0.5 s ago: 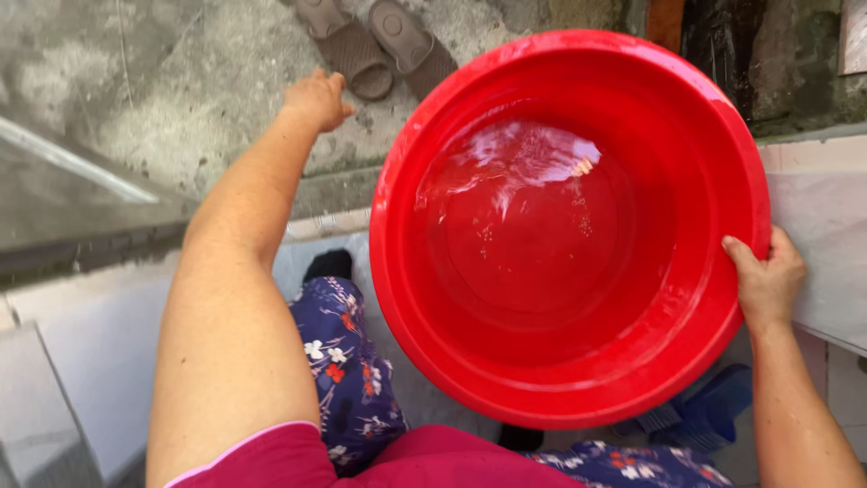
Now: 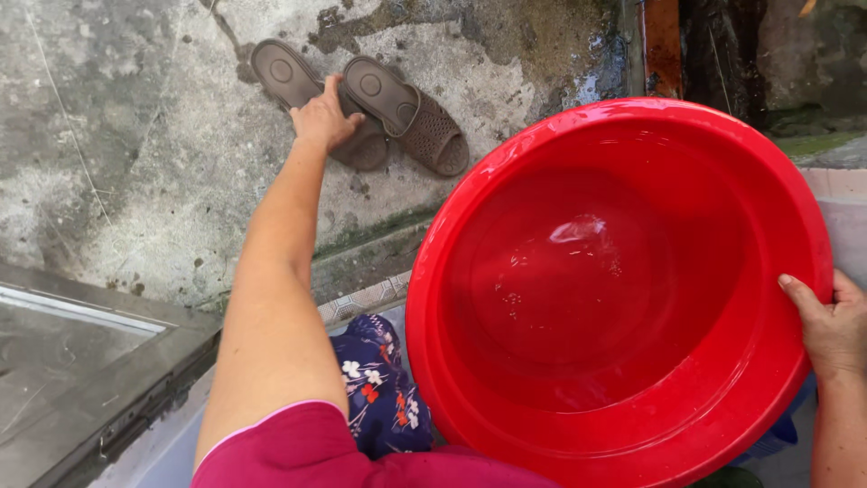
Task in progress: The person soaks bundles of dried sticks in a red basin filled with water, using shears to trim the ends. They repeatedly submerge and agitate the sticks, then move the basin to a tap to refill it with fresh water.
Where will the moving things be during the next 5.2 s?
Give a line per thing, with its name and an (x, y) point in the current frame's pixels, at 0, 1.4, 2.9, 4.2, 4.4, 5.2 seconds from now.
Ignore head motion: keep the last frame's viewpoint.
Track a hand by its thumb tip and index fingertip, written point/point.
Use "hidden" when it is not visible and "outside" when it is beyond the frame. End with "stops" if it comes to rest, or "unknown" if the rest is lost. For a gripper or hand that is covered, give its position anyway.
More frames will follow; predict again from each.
red plastic basin: (619, 291) (591, 307) (598, 298) (514, 78) (499, 24) outside
brown slipper: (318, 106) (339, 161) stops
left hand: (367, 122)/(339, 75) (488, 179)/(467, 147) (491, 166)/(464, 153) outside outside outside
right hand: (784, 281)/(789, 276) (732, 346)/(757, 366) (730, 398)/(707, 390) (639, 190)/(618, 195) (619, 150)/(600, 155) outside/(554, 1)

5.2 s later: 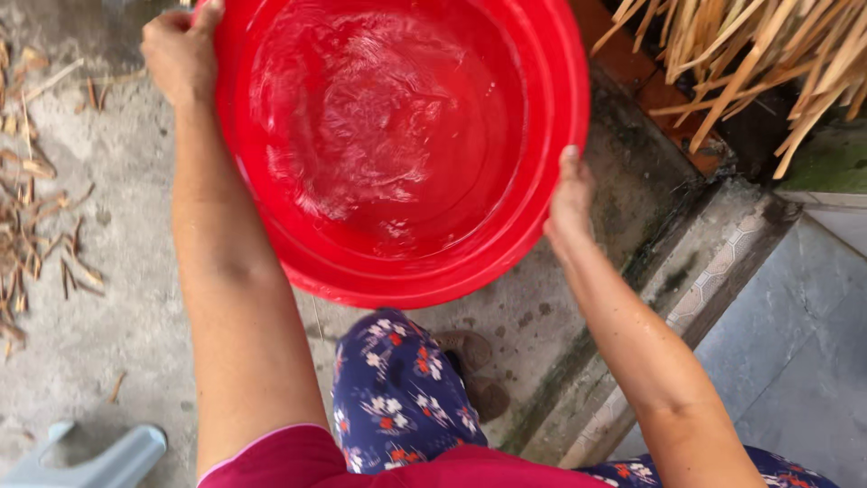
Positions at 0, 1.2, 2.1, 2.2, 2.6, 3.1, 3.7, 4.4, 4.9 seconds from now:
red plastic basin: (393, 122) (349, 60) stops
metal shears: hidden outside outside outside outside outside (777, 370) outside hidden
left hand: outside/(195, 6) (538, 285)/(569, 264) (488, 285)/(493, 260) (489, 288)/(493, 263) (504, 301)/(510, 276) (626, 402)/(654, 361) (626, 359)/(636, 317) outside/(645, 439) outside
right hand: (576, 142)/(557, 142) (629, 316)/(633, 293) outside unknown

